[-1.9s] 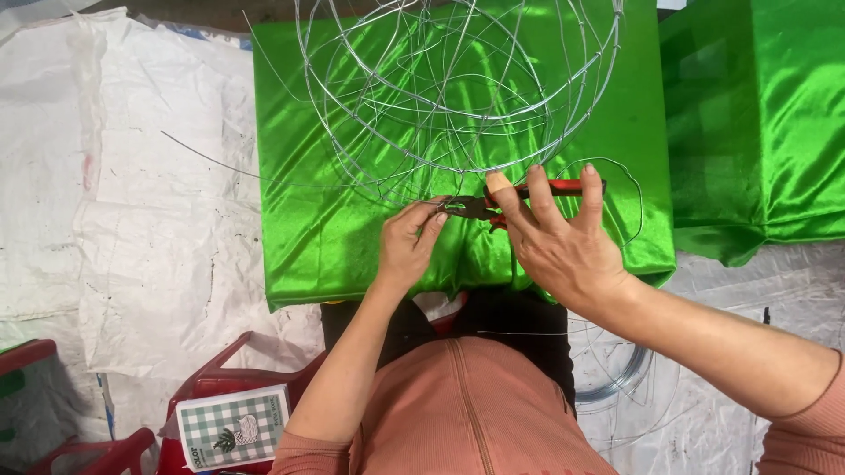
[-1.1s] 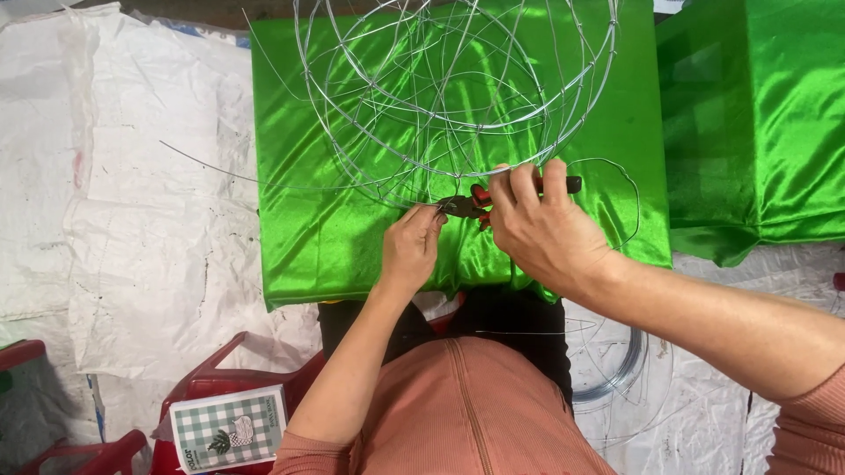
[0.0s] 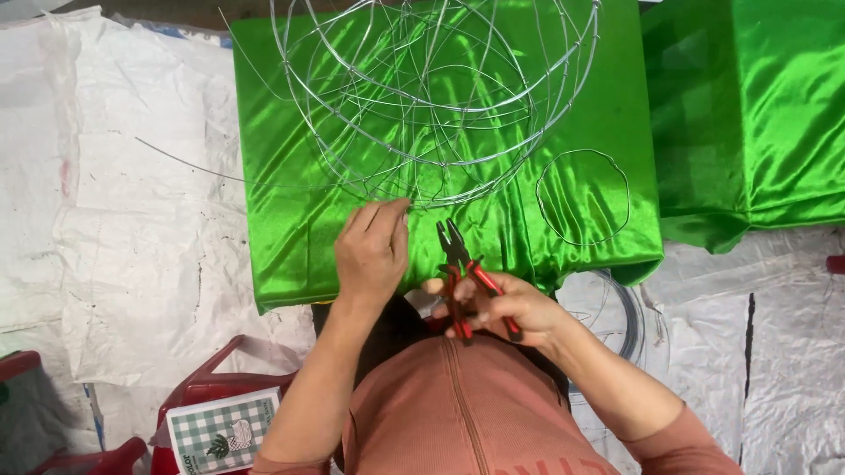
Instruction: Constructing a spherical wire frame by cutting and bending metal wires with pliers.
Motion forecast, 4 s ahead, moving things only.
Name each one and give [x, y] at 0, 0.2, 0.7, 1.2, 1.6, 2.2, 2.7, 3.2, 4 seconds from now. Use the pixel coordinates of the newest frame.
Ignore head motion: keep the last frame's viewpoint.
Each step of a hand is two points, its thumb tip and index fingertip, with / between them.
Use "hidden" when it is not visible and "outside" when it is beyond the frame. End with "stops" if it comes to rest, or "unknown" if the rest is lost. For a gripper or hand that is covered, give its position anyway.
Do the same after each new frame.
red-handled pliers: [463, 274] [452, 271] [448, 270] [441, 267] [443, 268] [452, 267] [472, 250] [470, 221] [468, 211]
left hand: [400, 215]/[413, 203] [426, 201]/[437, 184] [444, 204]/[450, 211] [446, 205]/[459, 207] [447, 203]/[456, 210] [456, 199]/[458, 212] [458, 190]/[448, 211] [455, 185]/[453, 204] [424, 198]/[427, 191]
right hand: [478, 325]/[454, 296] [473, 316]/[446, 289] [462, 308]/[447, 285] [453, 309]/[439, 285] [446, 305]/[444, 289] [452, 308]/[454, 296] [479, 289]/[470, 269] [486, 252]/[474, 236] [482, 231]/[475, 229]

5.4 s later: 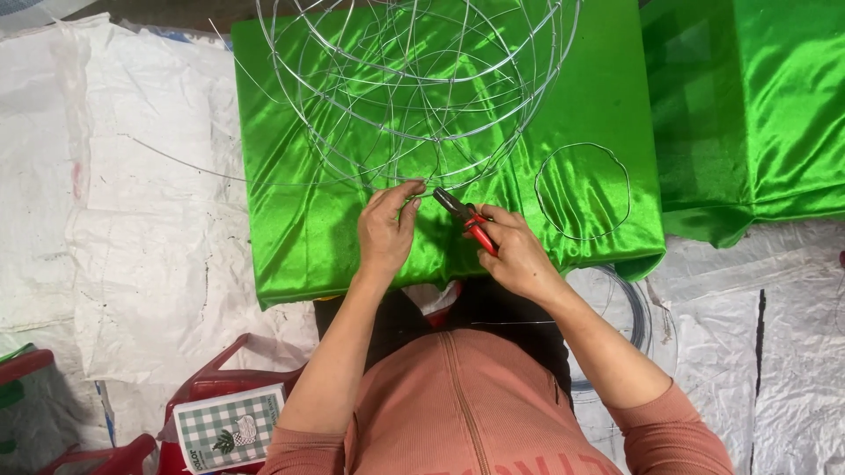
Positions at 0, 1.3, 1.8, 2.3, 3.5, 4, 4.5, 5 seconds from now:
red-handled pliers: [473, 220] [546, 214] [551, 185] [563, 199] stops
spherical wire frame: [417, 77] [422, 81] [406, 58] [410, 61] [409, 62] [410, 63] [422, 74] [420, 70]
left hand: [416, 199]/[422, 183] [420, 203]/[420, 191] [398, 154]/[410, 147] [410, 151]/[426, 141] [443, 154]/[448, 155] [376, 186]/[379, 170] [416, 203]/[414, 183] [427, 194]/[430, 198]
right hand: [480, 257]/[472, 235] [543, 240]/[548, 227] [525, 204]/[530, 192] [451, 152]/[445, 160] [456, 160]/[456, 171] [456, 158]/[452, 167] [448, 215]/[440, 206] [443, 184]/[438, 179]

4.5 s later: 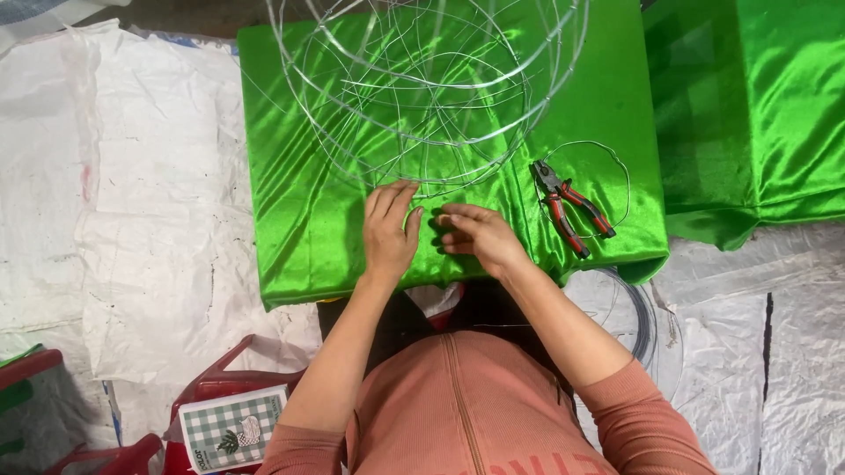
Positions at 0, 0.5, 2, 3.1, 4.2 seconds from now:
red-handled pliers: [565, 202] [565, 202] [565, 202] [559, 196] [493, 195]
left hand: [419, 205]/[417, 185] [430, 196]/[434, 200] [437, 204]/[439, 182] [447, 195]/[450, 180] [444, 190]/[447, 163]
right hand: [451, 217]/[444, 208] [446, 186]/[441, 181] [465, 200]/[461, 193] [556, 213]/[566, 202] [524, 227]/[503, 204]

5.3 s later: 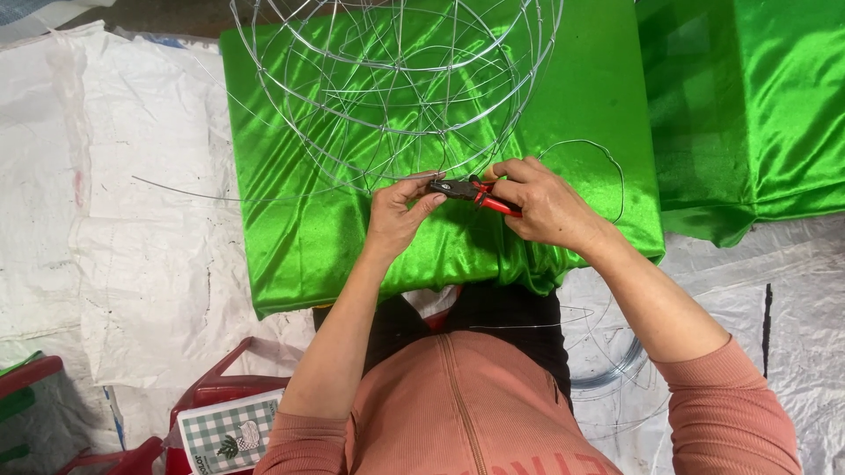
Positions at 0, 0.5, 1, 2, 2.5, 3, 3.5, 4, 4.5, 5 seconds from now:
red-handled pliers: [482, 194] [482, 196] [484, 205] [570, 209] stops
spherical wire frame: [396, 74] [400, 75] [402, 73] [403, 100] [401, 92] [391, 100] [395, 113] stops
left hand: [443, 199]/[441, 174] [445, 194]/[445, 176] [436, 198]/[434, 169] [405, 215]/[400, 201] [409, 193]/[415, 187] [442, 222]/[454, 203] [440, 167]/[441, 165] [430, 174]/[434, 179] [431, 177]/[432, 182] [433, 209]/[444, 186]
right hand: [511, 212]/[496, 200] [507, 216]/[486, 186] [510, 230]/[497, 198] [480, 217]/[479, 206] [448, 179]/[454, 179] [445, 177]/[446, 173] [449, 186]/[449, 170] [454, 161]/[453, 157] [445, 170]/[444, 168] [456, 197]/[452, 180]

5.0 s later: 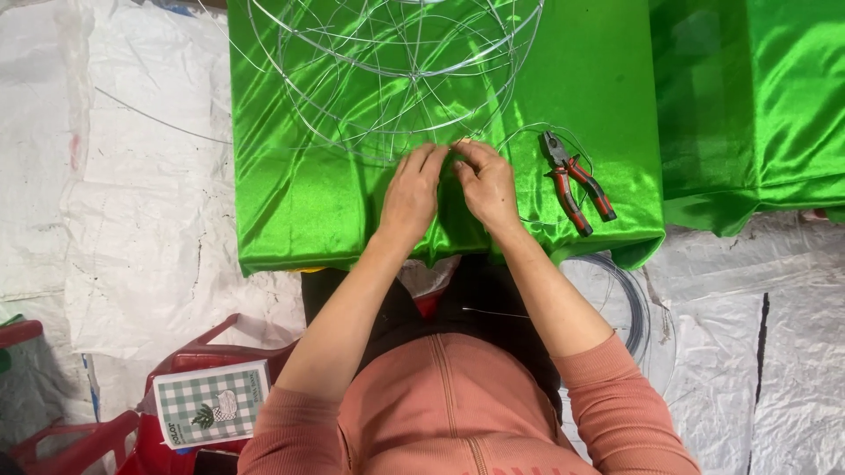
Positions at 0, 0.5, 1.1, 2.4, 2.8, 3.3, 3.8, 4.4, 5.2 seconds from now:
red-handled pliers: [572, 178] [567, 168] [582, 189] [562, 159] [542, 161] stops
spherical wire frame: [396, 55] [400, 68] [399, 64] [397, 46] [389, 35] [391, 55] [400, 46] outside outside
left hand: [432, 173]/[445, 150] [425, 170]/[423, 162] [422, 151]/[427, 146] [330, 173]/[316, 152] [367, 152]/[364, 133] [390, 186]/[394, 168] [372, 219]/[376, 205] [392, 223]/[384, 191] [314, 246]/[287, 216]
right hand: [456, 164]/[453, 146] [562, 193]/[576, 183] [587, 191]/[584, 191] [549, 189]/[563, 167] [473, 201]/[474, 182] [509, 171]/[516, 150] [518, 106]/[533, 71] outside outside

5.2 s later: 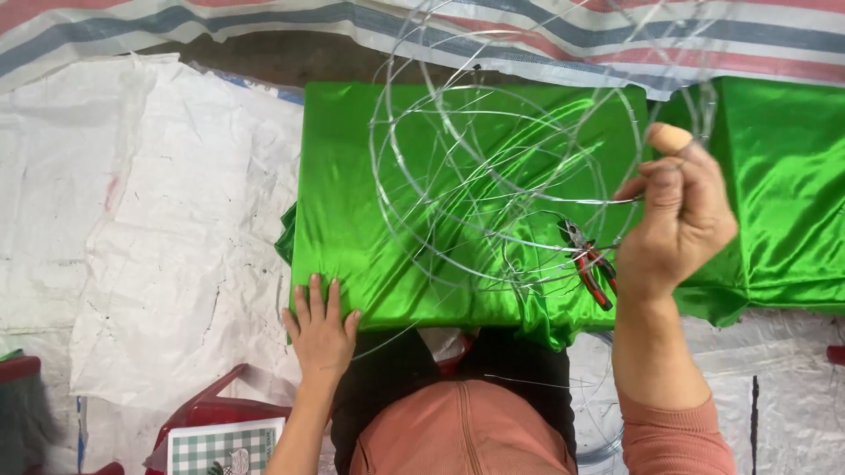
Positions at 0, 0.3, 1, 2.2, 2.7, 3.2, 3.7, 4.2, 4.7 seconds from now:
red-handled pliers: [588, 261] [598, 262] [619, 264] [654, 266] [627, 253] stops
spherical wire frame: [522, 145] [492, 151] [509, 159] stops
left hand: [356, 312]/[335, 282] [352, 331]/[328, 301] [345, 335]/[327, 303] [349, 306]/[348, 288] [404, 287]/[402, 264] [422, 177]/[413, 145] [483, 213]/[473, 184] [486, 204]/[473, 175] [456, 182]/[463, 152]
right hand: [671, 162]/[642, 171] [585, 183]/[568, 188] [597, 277]/[628, 255] [640, 283]/[663, 271] [589, 261]/[608, 246] [631, 209]/[642, 181] [526, 256]/[524, 256] [491, 233]/[500, 232] [487, 222]/[495, 236]

